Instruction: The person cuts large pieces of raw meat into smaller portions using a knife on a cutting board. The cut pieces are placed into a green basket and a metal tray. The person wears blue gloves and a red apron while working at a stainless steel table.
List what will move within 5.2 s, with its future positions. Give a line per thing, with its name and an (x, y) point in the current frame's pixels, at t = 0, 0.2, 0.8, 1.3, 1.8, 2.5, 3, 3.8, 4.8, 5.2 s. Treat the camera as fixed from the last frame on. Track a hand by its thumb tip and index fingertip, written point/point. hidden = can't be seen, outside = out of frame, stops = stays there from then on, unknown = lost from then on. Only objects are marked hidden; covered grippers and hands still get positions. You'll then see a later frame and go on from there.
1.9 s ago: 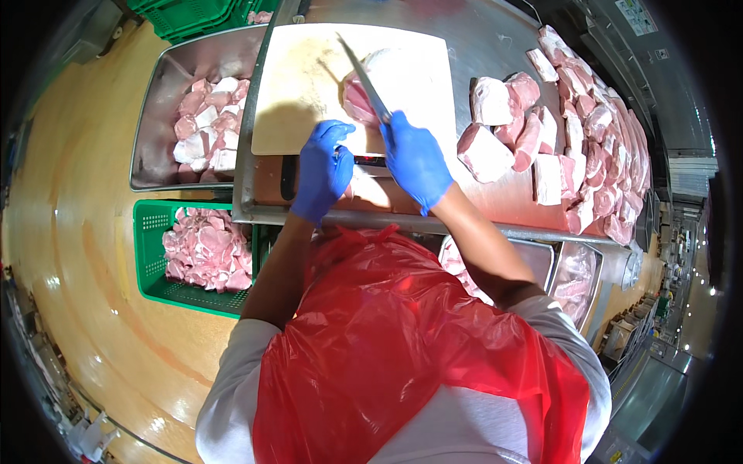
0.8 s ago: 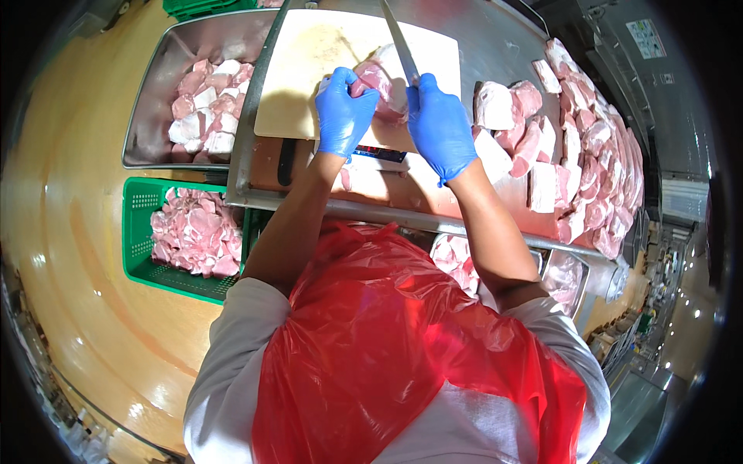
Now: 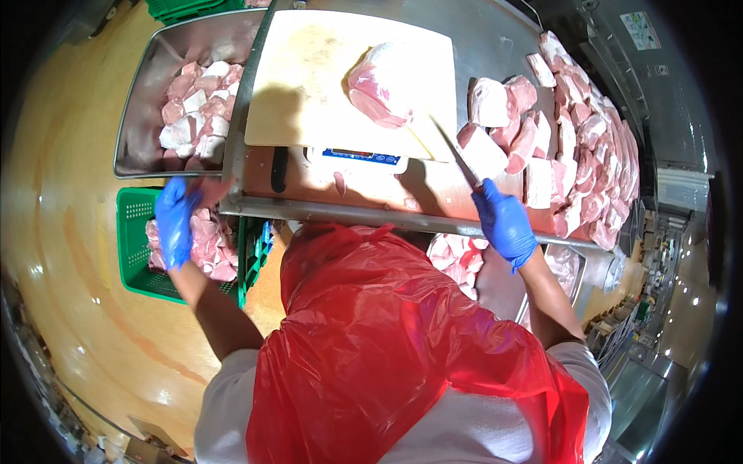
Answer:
large black-handled knife: (470, 177) (473, 126) (411, 158) (375, 104) (452, 132) (462, 147) (423, 43) (329, 93) (311, 104) (451, 174)
rounded pork chunk with fat cap: (384, 85) (384, 85) (355, 75) (359, 73) (361, 73) (361, 73) (361, 73) (348, 87) (346, 93) (346, 93)
thin pink pork strip: hidden hidden hidden hidden (342, 118) (254, 163) hidden hidden hidden hidden
thin pink pork slice: hidden hidden hidden hidden hidden hidden hidden hidden (301, 116) (226, 190)
left hand: (196, 191)/(193, 186) (166, 208)/(158, 195) (317, 67)/(334, 29) (349, 116)/(345, 112) (321, 128)/(317, 123) (243, 171)/(240, 174) (334, 85)/(311, 62) (313, 120)/(307, 120) (308, 127)/(300, 140) (214, 202)/(213, 202)
right hand: (476, 198)/(482, 189) (466, 141)/(468, 147) (407, 138)/(404, 127) (383, 121)/(387, 114) (480, 152)/(475, 139) (484, 162)/(479, 148) (418, 42)/(406, 53) (327, 108)/(335, 105) (326, 129)/(334, 119) (466, 185)/(465, 174)

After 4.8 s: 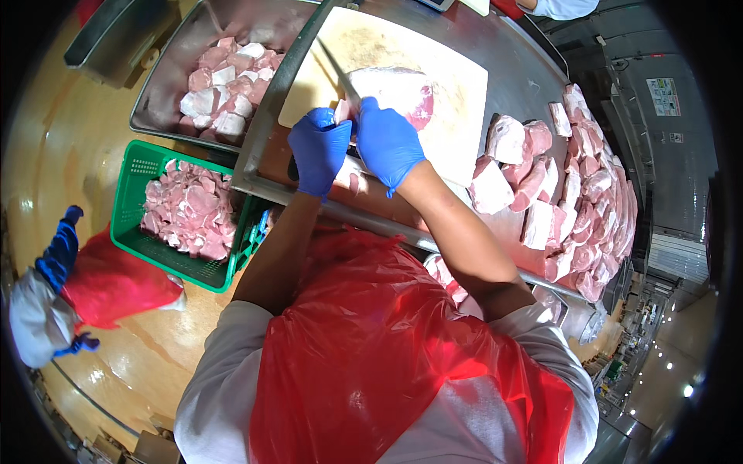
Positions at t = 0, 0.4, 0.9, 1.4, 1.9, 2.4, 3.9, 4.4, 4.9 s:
large black-handled knife: (355, 102) (465, 200) (462, 114) (447, 92) (378, 108) (426, 165) (428, 104) (522, 189) (494, 294)
rounded pork chunk with fat cap: (392, 99) (392, 99) (392, 99) (398, 98) (398, 94) (391, 99) (386, 91) (260, 65) hidden
thin pink pork slice: (342, 111) (246, 165) hidden hidden hidden hidden hidden hidden hidden
left hand: (346, 123)/(335, 134) (232, 173)/(230, 173) (330, 67)/(333, 50) (373, 96)/(371, 81) (312, 117)/(313, 107) (371, 115)/(364, 96) (248, 163)/(247, 150) (406, 189)/(418, 175) (475, 205)/(492, 201)
right hand: (364, 129)/(372, 122) (476, 213)/(478, 202) (454, 111)/(446, 115) (439, 87)/(430, 93) (368, 118)/(381, 122) (417, 187)/(424, 186) (430, 88)/(419, 86) (525, 184)/(516, 176) (491, 292)/(484, 287)

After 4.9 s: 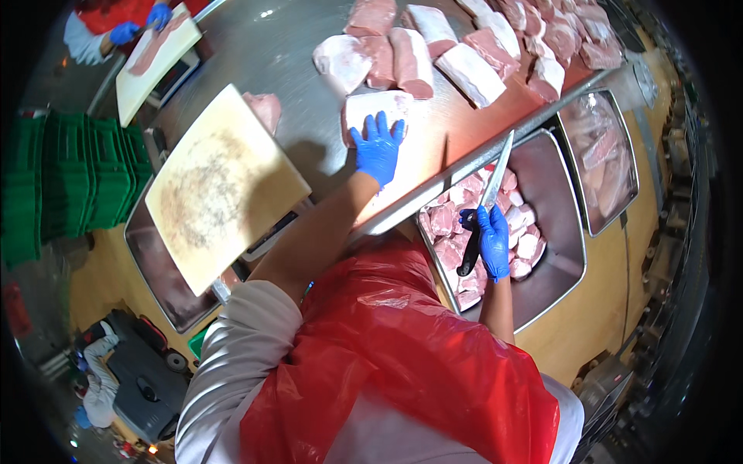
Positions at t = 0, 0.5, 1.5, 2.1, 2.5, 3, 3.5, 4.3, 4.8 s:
large black-handled knife: (488, 203) (448, 174) (421, 150) (301, 141) (227, 216) (334, 201) (284, 217) (310, 118) (312, 139)
squarish pork chunk with fat cap: (376, 118) (402, 145) (399, 140) (216, 214) (211, 208) (222, 198) (222, 198) (222, 198) (236, 197)
narrow fatty pork strip: hidden hidden hidden hidden hidden (231, 246) (233, 270) hidden hidden
left hand: (389, 144)/(399, 121) (380, 127)/(357, 108) (391, 166)/(367, 139) (236, 296)/(232, 287) (219, 241)/(208, 242) (227, 258)/(224, 259) (228, 286)/(224, 286) (154, 270)/(134, 261) (221, 215)/(234, 167)
right hand: (481, 206)/(472, 207) (450, 168)/(441, 168) (421, 135)/(406, 128) (291, 147)/(288, 144) (235, 223)/(236, 213) (348, 205)/(339, 195) (309, 221)/(299, 210) (305, 132)/(307, 137) (316, 159)/(322, 160)

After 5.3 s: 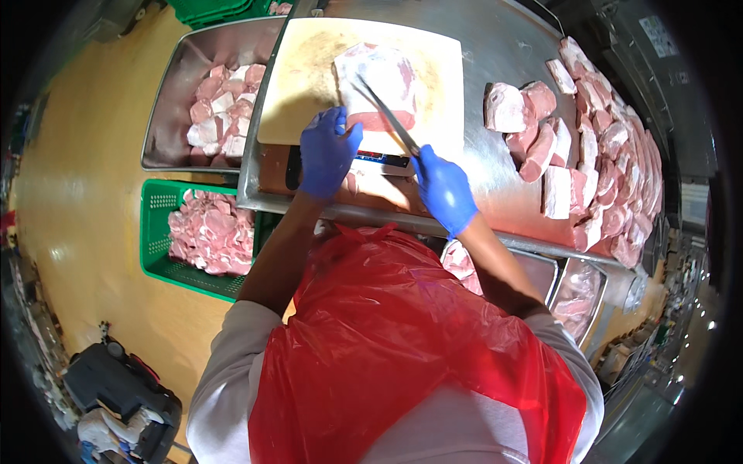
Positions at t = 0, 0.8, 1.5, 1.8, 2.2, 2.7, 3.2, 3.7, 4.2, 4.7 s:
large black-handled knife: (410, 145) (459, 146) (390, 132) (459, 154) (447, 106) (442, 76) (446, 125) (382, 116) (402, 118) (444, 150)
small ragged pork trimming: hidden hidden (376, 138) (358, 137) hidden hidden hidden hidden hidden hidden
left hand: (354, 126)/(345, 121) (375, 133)/(369, 124) (367, 144)/(364, 138) (343, 157)/(342, 149) (350, 162)/(348, 152) (358, 101)/(334, 73) (319, 72)/(317, 67) (367, 125)/(363, 124) (359, 125)/(355, 117) (325, 124)/(324, 120)
right hand: (416, 164)/(422, 157) (465, 163)/(472, 159) (410, 146)/(404, 134) (472, 165)/(470, 155) (448, 122)/(444, 119) (437, 77)/(429, 78) (436, 142)/(434, 141) (405, 132)/(401, 119) (421, 145)/(414, 120) (461, 169)/(452, 150)

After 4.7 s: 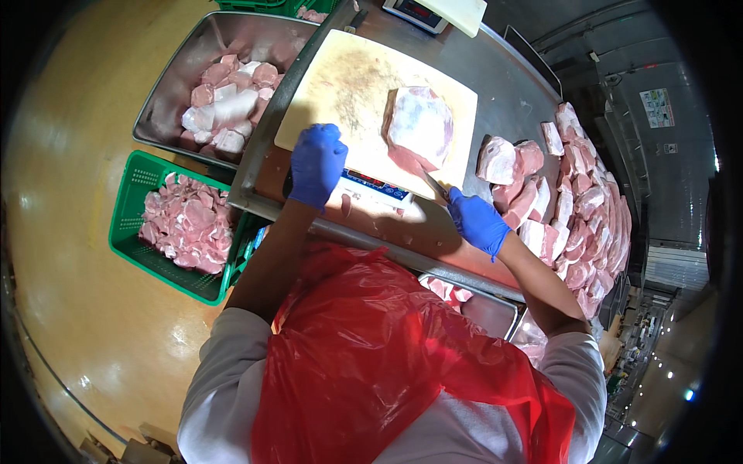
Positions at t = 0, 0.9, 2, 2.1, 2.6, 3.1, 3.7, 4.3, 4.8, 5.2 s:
large black-handled knife: (442, 190) (429, 176) (467, 161) (466, 151) (468, 170) (522, 134) (474, 303) (492, 294) (495, 233) (420, 179)
thick pork loin chunk with white fat: (496, 160) (496, 160) (496, 160) (496, 160) (496, 160) (497, 157) (498, 153) (494, 178) (392, 112) (397, 123)
small round pork scrap: hidden hidden (315, 201) (295, 202) (201, 210) hidden hidden hidden hidden hidden
left hand: (341, 141)/(341, 137) (366, 155)/(369, 149) (288, 191)/(291, 179) (324, 205)/(325, 195) (208, 218)/(201, 209) (291, 121)/(289, 110) (497, 178)/(494, 141) (502, 155)/(503, 160) (410, 134)/(394, 81) (355, 159)/(355, 142)
right hand: (454, 211)/(449, 191) (441, 193)/(442, 184) (460, 173)/(462, 173) (459, 161)/(460, 159) (469, 157)/(460, 158) (521, 131)/(510, 117) (469, 303)/(465, 298) (487, 294)/(483, 291) (490, 233)/(484, 231) (419, 195)/(423, 191)

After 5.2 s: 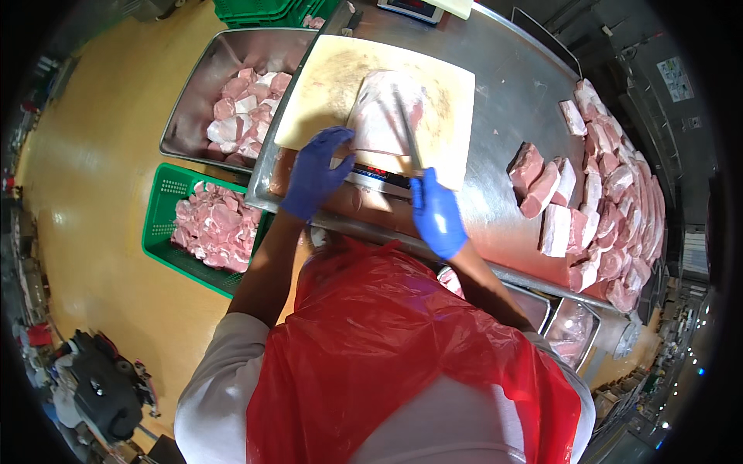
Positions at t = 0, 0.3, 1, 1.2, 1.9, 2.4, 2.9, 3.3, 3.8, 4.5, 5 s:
large black-handled knife: (417, 166) (368, 143) (389, 172) (445, 226) (468, 186) (373, 121) (423, 186) (377, 128) (384, 170) (366, 142) (472, 177)
thick pork loin chunk with white fat: (387, 113) (387, 110) (388, 113) (388, 113) (395, 106) (375, 99) stops
fat-edged pork slice: hidden hidden (347, 144) (271, 158) hidden hidden hidden hidden hidden hidden hidden
small pink pork trimming: hidden hidden hidden hidden hidden hidden (325, 144) (237, 173) hidden hidden hidden
oval pink pork slice: hidden hidden hidden hidden hidden hidden hidden hidden (352, 120) (336, 130) hidden
left hand: (350, 152)/(348, 136) (353, 151)/(350, 144) (325, 148)/(322, 145) (253, 176)/(250, 175) (368, 130)/(385, 73) (342, 119)/(335, 124) (318, 137)/(312, 141) (229, 180)/(226, 184) (250, 164)/(249, 157) (327, 126)/(316, 124) (256, 144)/(246, 127)
right hand: (417, 181)/(422, 178) (374, 163)/(381, 157) (402, 196)/(406, 184) (452, 237)/(457, 229) (459, 196)/(460, 197) (375, 137)/(384, 132) (434, 201)/(434, 189) (374, 149)/(380, 139) (391, 192)/(397, 181) (377, 165)/(383, 153) (459, 194)/(464, 195)

